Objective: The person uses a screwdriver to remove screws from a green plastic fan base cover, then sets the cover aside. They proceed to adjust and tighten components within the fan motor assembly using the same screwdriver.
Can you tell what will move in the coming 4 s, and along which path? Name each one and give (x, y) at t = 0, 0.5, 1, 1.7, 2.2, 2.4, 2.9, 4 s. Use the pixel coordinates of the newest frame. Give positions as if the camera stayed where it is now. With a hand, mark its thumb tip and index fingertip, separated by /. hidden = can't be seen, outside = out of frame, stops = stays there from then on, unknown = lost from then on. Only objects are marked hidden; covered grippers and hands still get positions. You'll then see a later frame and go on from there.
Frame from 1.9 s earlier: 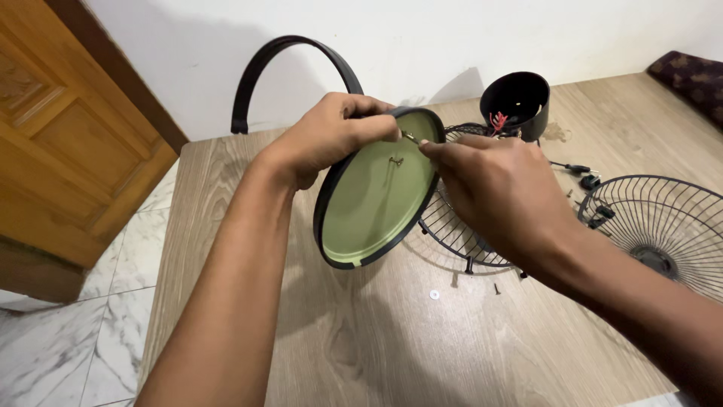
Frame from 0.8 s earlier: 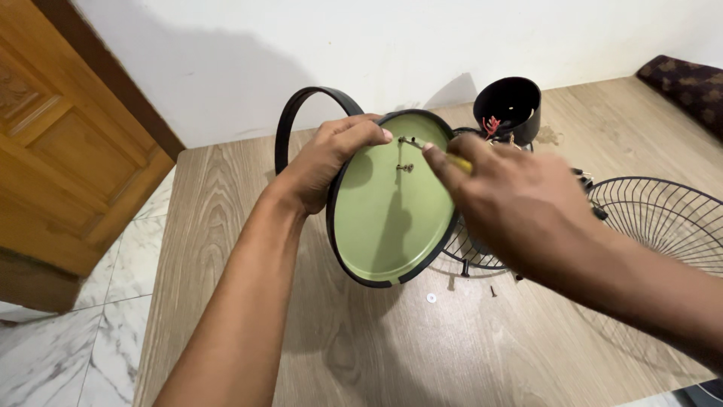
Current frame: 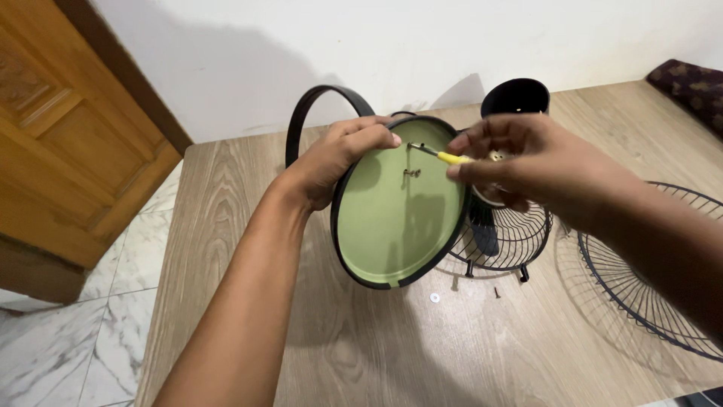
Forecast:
green fan base with black curved arm: (401, 202) (399, 206) (403, 205) (395, 213) (399, 204) (398, 208) (392, 215) (392, 206)
yellow and red screwdriver: (463, 162) (440, 160) (473, 180) (451, 174) (474, 171) (454, 170) (425, 167) (460, 184)
small brass screw: (410, 145) (408, 149) (411, 147) (408, 156) (408, 148) (409, 151) (408, 162) (402, 154)
left hand: (393, 139)/(399, 147) (397, 146)/(404, 144) (398, 143)/(404, 142) (398, 153)/(403, 155) (393, 142)/(400, 144) (396, 142)/(399, 150) (400, 156)/(405, 158) (390, 148)/(400, 146)
right hand: (460, 167)/(455, 160) (453, 169)/(440, 157) (467, 169)/(445, 162) (459, 187)/(443, 170) (473, 158)/(450, 162) (449, 176)/(439, 162) (456, 187)/(431, 172) (444, 162)/(433, 170)

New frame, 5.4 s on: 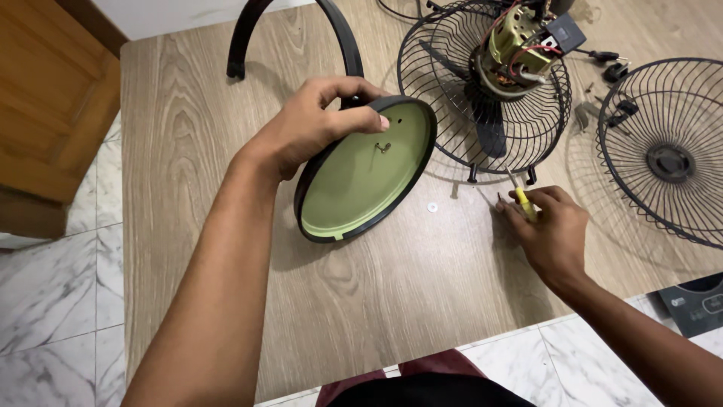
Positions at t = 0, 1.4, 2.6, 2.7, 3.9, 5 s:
green fan base with black curved arm: (366, 170) (397, 99) (378, 57) (379, 54) (391, 58) (403, 35)
yellow and red screwdriver: (528, 208) (533, 3) outside outside outside outside
small dark screw: (499, 198) outside outside outside hidden outside
left hand: (380, 128)/(391, 111) outside outside outside outside outside
right hand: (506, 207)/(519, 195) outside outside outside outside outside

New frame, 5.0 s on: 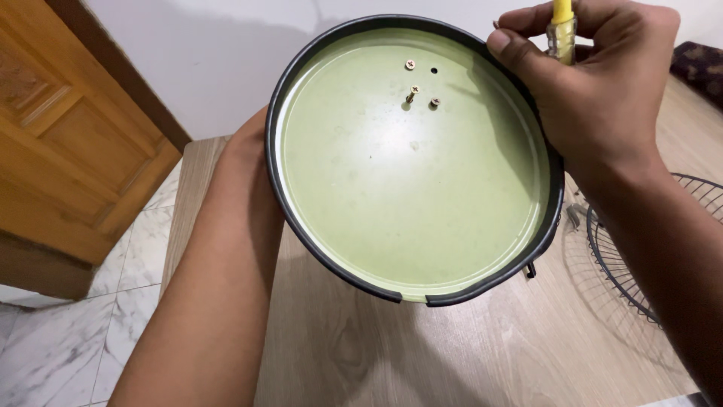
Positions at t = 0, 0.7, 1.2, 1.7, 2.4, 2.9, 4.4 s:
green fan base with black curved arm: (413, 161) (412, 173) (410, 180) (418, 174) (421, 178) (419, 178) (399, 184)
yellow and red screwdriver: (561, 34) (551, 41) (542, 39) (536, 44) (509, 61) (511, 58) (469, 119)
small dark screw: (496, 25) (483, 33) (473, 31) (448, 73) (441, 81) (439, 81) (420, 118)
small brass screw: (410, 64) (406, 75) (401, 80) (408, 76) (410, 80) (408, 80) (406, 117)
left hand: (324, 19)/(326, 66) (346, 16)/(348, 69) (364, 27)/(363, 77) (369, 24)/(370, 76) (376, 25)/(386, 76) (371, 26)/(381, 74) (394, 85)/(402, 119)
right hand: (498, 29)/(503, 24) (489, 42)/(497, 31) (480, 42)/(490, 33) (468, 73)/(480, 57) (460, 77)/(464, 58) (462, 75)/(462, 57) (427, 113)/(436, 106)

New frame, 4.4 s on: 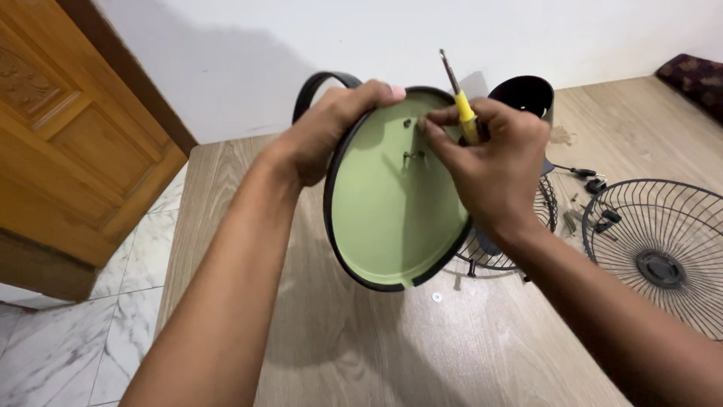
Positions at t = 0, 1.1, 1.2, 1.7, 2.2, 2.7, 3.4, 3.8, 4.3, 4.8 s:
green fan base with black curved arm: (400, 189) (398, 207) (398, 207) (399, 206) (399, 204) (401, 205) (402, 209) (401, 211) (403, 202) (402, 212)
yellow and red screwdriver: (469, 124) (464, 162) (466, 161) (466, 160) (466, 157) (461, 155) (461, 158) (458, 160) (470, 158) (477, 193)
small dark screw: (420, 123) (417, 150) (418, 151) (419, 150) (420, 148) (421, 149) hidden hidden (419, 149) (422, 161)
small brass screw: (407, 123) (400, 153) (401, 154) (402, 153) (403, 151) (406, 151) (411, 158) (412, 161) (403, 153) (404, 163)
left hand: (396, 92)/(402, 124) (387, 137)/(390, 162) (389, 138)/(391, 164) (391, 135)/(393, 163) (391, 132)/(391, 161) (397, 136)/(401, 161) (405, 146)/(412, 164) (407, 148)/(413, 167) (394, 141)/(406, 159) (400, 153)/(407, 160)
right hand: (427, 119)/(436, 112) (422, 157)/(422, 158) (424, 154)/(423, 156) (428, 152)/(426, 158) (428, 154)/(429, 156) (426, 149)/(429, 153) (433, 148)/(428, 157) (435, 148)/(430, 174) (467, 161)/(458, 172) (464, 195)/(467, 178)

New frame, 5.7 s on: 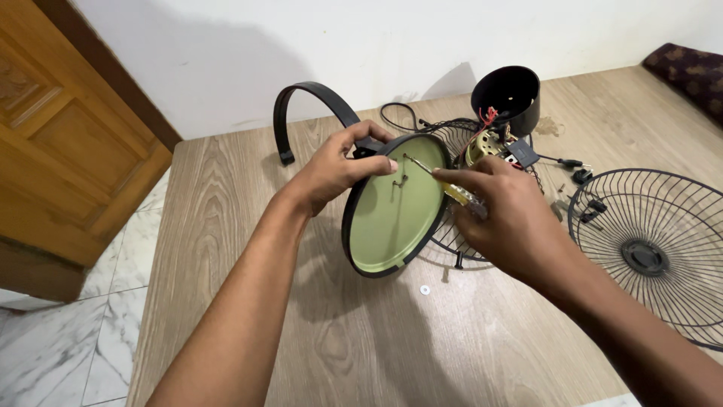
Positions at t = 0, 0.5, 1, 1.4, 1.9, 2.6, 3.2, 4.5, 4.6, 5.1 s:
green fan base with black curved arm: (396, 205) (385, 211) (383, 211) (383, 215) (382, 210) stops
yellow and red screwdriver: (459, 194) (433, 187) (455, 205) (427, 189) (442, 196) (422, 184) (449, 200) (430, 190) (438, 198) (439, 210)
small dark screw: (408, 157) (405, 167) (403, 168) (405, 175) (402, 168) (401, 163) stops
left hand: (394, 168)/(396, 150) (389, 170)/(393, 152) (382, 173)/(390, 154) (387, 175)/(393, 160) (383, 170)/(390, 158) stops
right hand: (451, 209)/(436, 175) (447, 206)/(434, 191) (456, 186)/(437, 184) (437, 212)/(429, 188) (450, 188)/(434, 182) (437, 213)/(422, 190) (452, 185)/(431, 181) (437, 200)/(425, 184) (444, 194)/(428, 183) (444, 193)/(431, 194)

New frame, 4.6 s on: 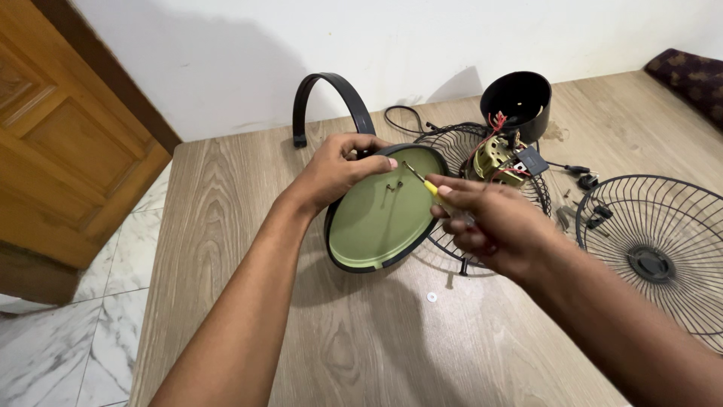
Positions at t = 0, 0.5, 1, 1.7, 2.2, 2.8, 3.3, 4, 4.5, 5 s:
green fan base with black curved arm: (386, 208) (386, 207) (384, 208) (383, 210) (381, 210) (393, 195) (396, 194) (397, 192) (396, 203) (396, 202)
yellow and red screwdriver: (444, 199) (445, 212) (441, 195) (449, 209) (440, 202) (439, 200) (443, 168) (465, 188) (462, 181) (454, 191)
small dark screw: (406, 164) (403, 165) (403, 166) (401, 168) (400, 167) (405, 148) (408, 148) (413, 148) (411, 158) (412, 159)
left hand: (391, 167)/(393, 159) (390, 166)/(391, 158) (390, 168)/(391, 159) (387, 170)/(389, 160) (388, 171)/(390, 161) (391, 151)/(395, 141) (396, 151)/(401, 139) (397, 157)/(398, 140) (397, 163)/(400, 149) (396, 164)/(401, 148)
right hand: (450, 195)/(433, 184) (450, 194)/(436, 195) (441, 203)/(435, 185) (448, 189)/(438, 196) (425, 202)/(424, 187) (432, 180)/(418, 190) (449, 185)/(445, 167) (463, 175)/(445, 177) (448, 181)/(444, 168) (457, 179)/(446, 177)

